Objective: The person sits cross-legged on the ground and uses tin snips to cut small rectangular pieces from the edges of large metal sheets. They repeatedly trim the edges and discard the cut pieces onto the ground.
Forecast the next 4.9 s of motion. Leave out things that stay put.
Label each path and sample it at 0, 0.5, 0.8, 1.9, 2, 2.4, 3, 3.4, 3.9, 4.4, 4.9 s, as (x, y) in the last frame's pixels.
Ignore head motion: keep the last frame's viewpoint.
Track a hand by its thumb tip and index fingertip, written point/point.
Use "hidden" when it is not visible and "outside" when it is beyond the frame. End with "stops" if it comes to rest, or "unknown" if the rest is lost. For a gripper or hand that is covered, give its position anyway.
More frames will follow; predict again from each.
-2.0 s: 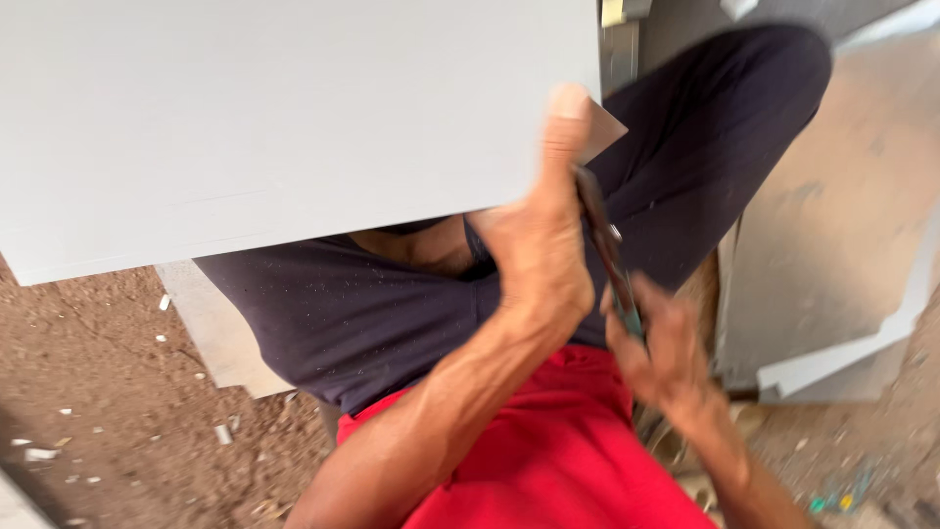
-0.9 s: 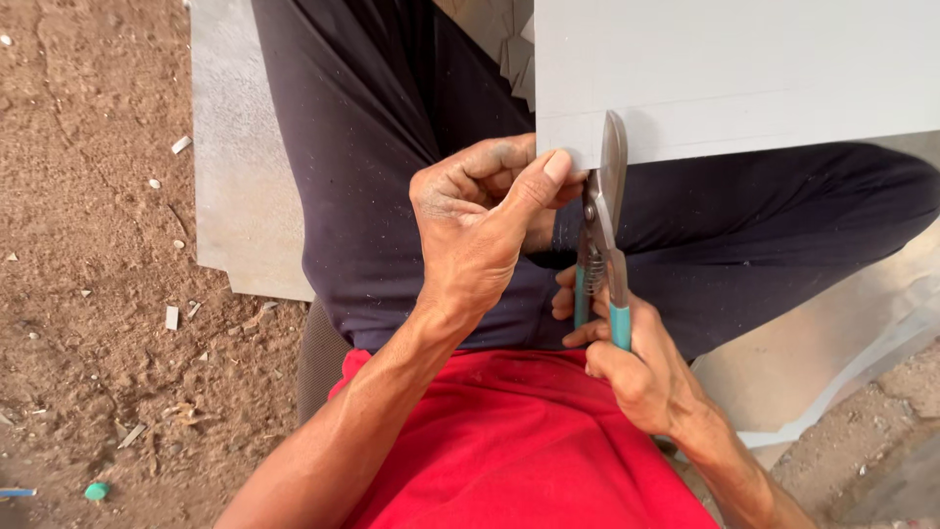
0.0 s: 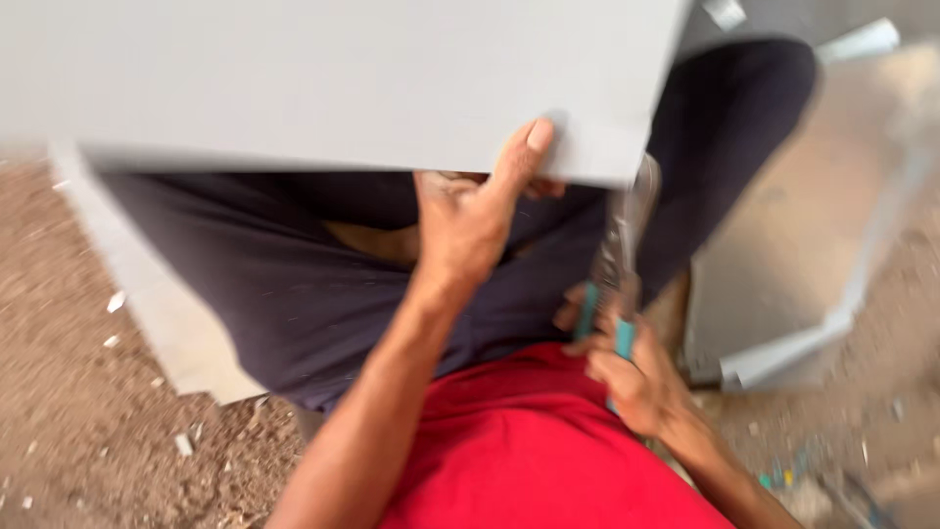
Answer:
tin snips with teal handles: (617, 267) (631, 238) (640, 234) (525, 251) (515, 256) (468, 220) (538, 252) (620, 246) (638, 230) (630, 270) (573, 256)
plain grey metal sheet: (338, 81) (414, 106) (433, 101) (475, 63) (477, 63) (448, 61) (469, 58) (388, 105) (420, 106) (384, 93) (539, 40)
left hand: (533, 141)/(535, 152) (633, 154)/(628, 141) (651, 149)/(646, 138) (337, 163)/(354, 145) (338, 172)/(347, 148) (348, 173)/(353, 157) (354, 41)/(373, 91) (593, 149)/(598, 143) (611, 157)/(614, 150) (616, 154)/(605, 155) (356, 110)/(372, 134)
right hand: (599, 362)/(571, 306) (604, 339)/(582, 285) (609, 312)/(596, 306) (546, 357)/(514, 318) (527, 352)/(490, 306) (492, 333)/(458, 284) (580, 336)/(546, 310) (600, 343)/(574, 290) (630, 327)/(601, 290) (627, 316)/(616, 307) (571, 336)/(553, 328)

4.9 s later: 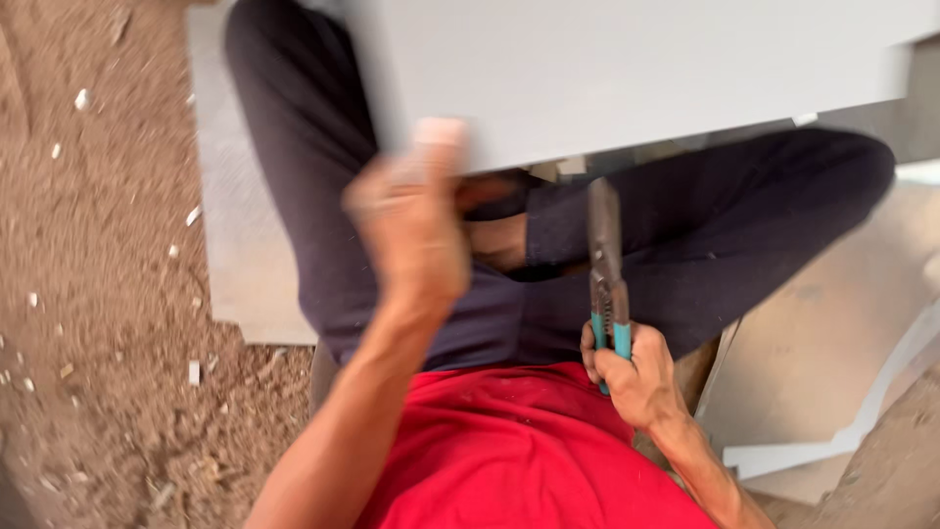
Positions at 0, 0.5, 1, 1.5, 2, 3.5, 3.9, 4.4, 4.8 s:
tin snips with teal handles: (608, 279) (562, 267) (551, 237) (603, 268) (691, 245) (676, 252) (653, 276) (685, 253) (603, 232)
plain grey metal sheet: (632, 66) (667, 62) (672, 75) (645, 73) (438, 85) (866, 191) (895, 333) stops
left hand: (441, 112)/(447, 137) (464, 164)/(471, 156) (473, 174)/(478, 164) (506, 60)/(513, 112) (706, 165)/(696, 155) (907, 367)/(846, 322) (807, 232)/(789, 234) outside (403, 76)/(413, 57)
right hand: (598, 358)/(580, 348) (563, 368)/(533, 311) (557, 340)/(538, 312) (629, 353)/(594, 324) (649, 332)/(631, 272) (620, 330)/(605, 327) (612, 326)/(599, 309) (669, 331)/(651, 313) (618, 323)/(589, 299)

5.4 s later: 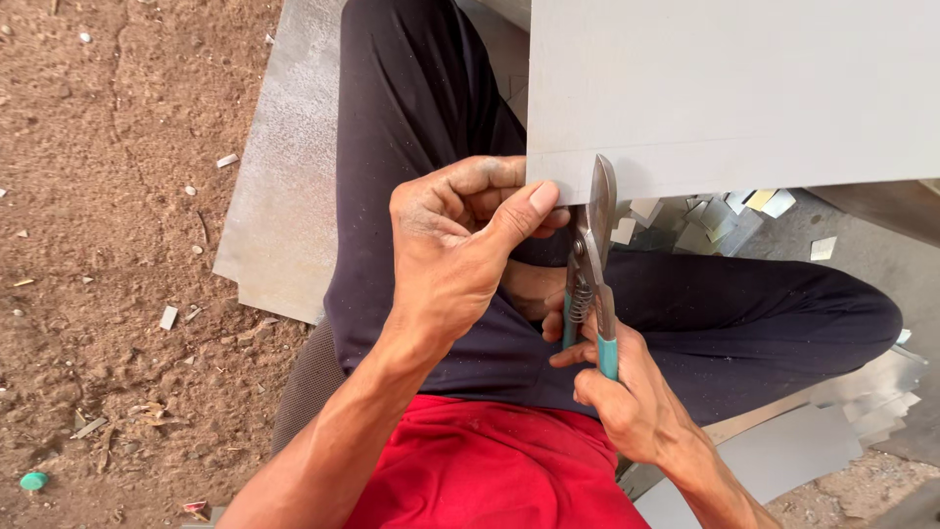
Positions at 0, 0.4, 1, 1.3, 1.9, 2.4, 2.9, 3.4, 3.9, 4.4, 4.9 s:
tin snips with teal handles: (590, 267) (603, 267) (714, 373) (720, 345) (716, 354) (674, 364) (632, 336) (641, 314) (684, 350) (721, 337) (722, 331)
scratched grey metal sheet: (734, 96) (749, 100) (588, 138) (604, 177) (666, 184) (696, 205) (790, 202) (772, 197) (764, 184) (621, 152) (636, 164)
left hand: (545, 191)/(549, 169) (548, 201)/(547, 185) (725, 270)/(715, 266) (752, 285)/(741, 265) (812, 272)/(777, 256) (653, 195)/(634, 186) (609, 245)/(606, 236) (611, 258)/(608, 250) (702, 178)/(666, 225) (767, 277)/(747, 258) (772, 273)/(757, 258)
right hand: (589, 386)/(552, 310) (597, 362)/(585, 353) (674, 451)/(649, 383) (685, 435)/(665, 363) (703, 410)/(701, 398) (662, 430)/(647, 424) (626, 434)/(592, 373) (640, 409)/(616, 378) (684, 437)/(650, 382) (675, 412)/(661, 349) (678, 381)/(664, 379)

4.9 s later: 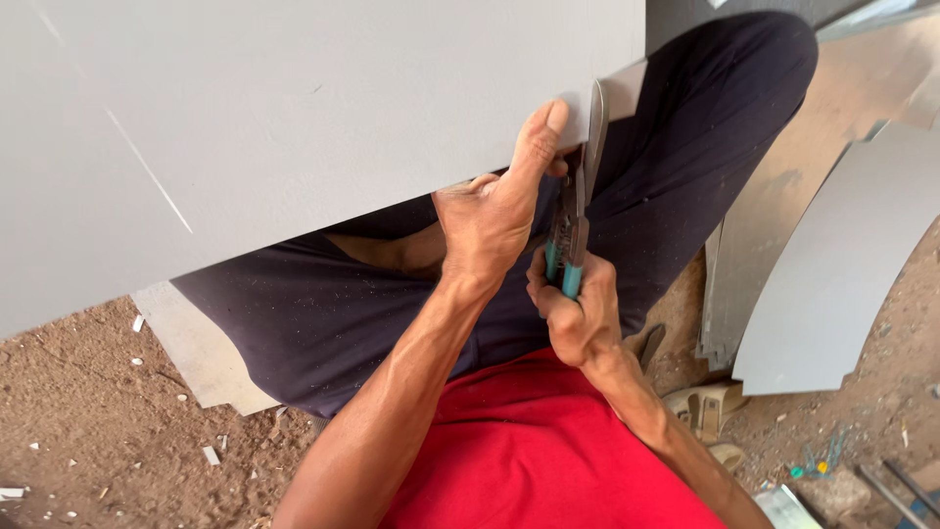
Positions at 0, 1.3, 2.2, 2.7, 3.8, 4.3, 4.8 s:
tin snips with teal handles: (577, 198) (409, 259) (424, 238) (554, 215) (565, 231) (458, 240) (435, 226)
scratched grey metal sheet: (301, 125) (369, 37) (400, 37) (270, 133) (233, 135) (440, 24) (438, 44)
left hand: (544, 124)/(539, 108) (211, 237)/(228, 209) (99, 100)/(190, 127) (504, 139)/(504, 123) (390, 183)/(362, 152) (292, 206)/(306, 187) (302, 217)/(318, 199)
right hand: (549, 281)/(547, 281) (450, 360)/(409, 310) (482, 317)/(469, 312) (553, 324)/(518, 259) (581, 301)/(576, 298) (492, 348)/(459, 305) (471, 325)/(455, 306)

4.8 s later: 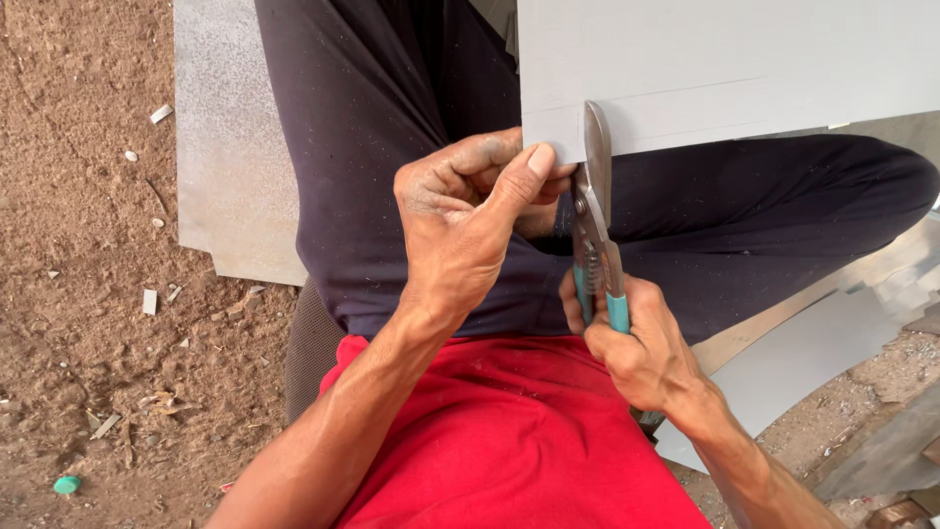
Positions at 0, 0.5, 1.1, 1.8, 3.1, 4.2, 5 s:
tin snips with teal handles: (595, 223) (635, 269) (726, 258) (741, 274) (712, 264) (699, 219) (638, 190)
scratched grey metal sheet: (727, 71) (675, 73) (457, 24) outside (841, 314) stops
left hand: (532, 165)/(541, 153) (617, 29)/(619, 50) (749, 189)/(730, 171) (773, 182)/(742, 153) outside outside (601, 78)/(604, 65)
right hand: (598, 330)/(574, 304) (648, 354)/(609, 316) (669, 347)/(650, 288) (697, 328)/(685, 314) (663, 325)/(649, 305) (668, 292)/(650, 277) (634, 314)/(590, 237)

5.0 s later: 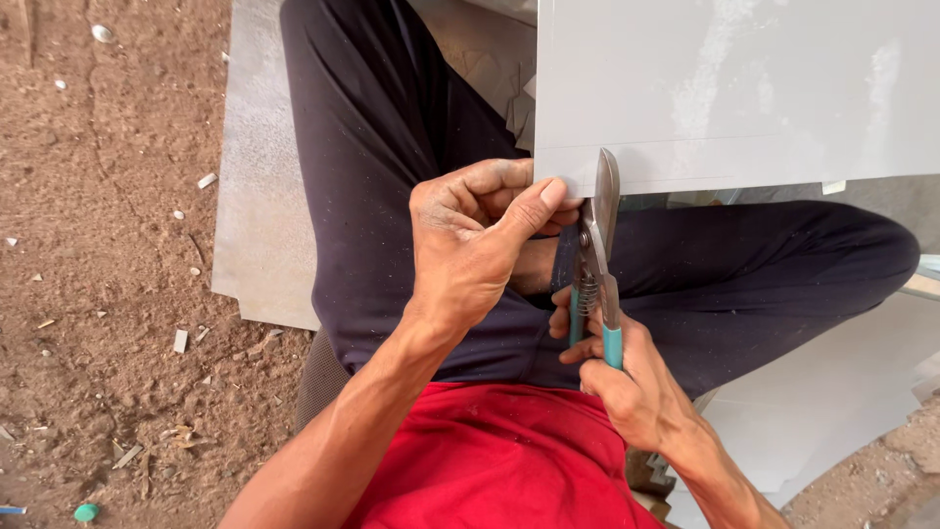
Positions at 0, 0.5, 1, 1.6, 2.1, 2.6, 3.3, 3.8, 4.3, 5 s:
tin snips with teal handles: (595, 262) (602, 267) (703, 299) (679, 290) (667, 313) (651, 322) (605, 266) (619, 273) (692, 301) (703, 290)
grey metal sheet with white blotches: (734, 91) (757, 111) (579, 49) (593, 109) (574, 107) (647, 140) (726, 137) (801, 155) (614, 119) (662, 130)
left hand: (550, 178)/(555, 167) (583, 142)/(569, 162) (675, 196)/(645, 217) (703, 221)/(698, 212) (717, 198)/(687, 182) (461, 132)/(475, 118) (560, 199)/(561, 190) (632, 57)/(601, 126) (725, 227)/(716, 211) (755, 223)/(742, 205)
right hand: (590, 369)/(556, 299) (595, 348)/(584, 346) (660, 384)/(640, 323) (650, 377)/(630, 336) (669, 369)/(659, 357) (630, 393)/(616, 387) (596, 369)/(574, 318) (623, 367)/(608, 359) (654, 386)/(635, 328) (663, 348)/(650, 342)

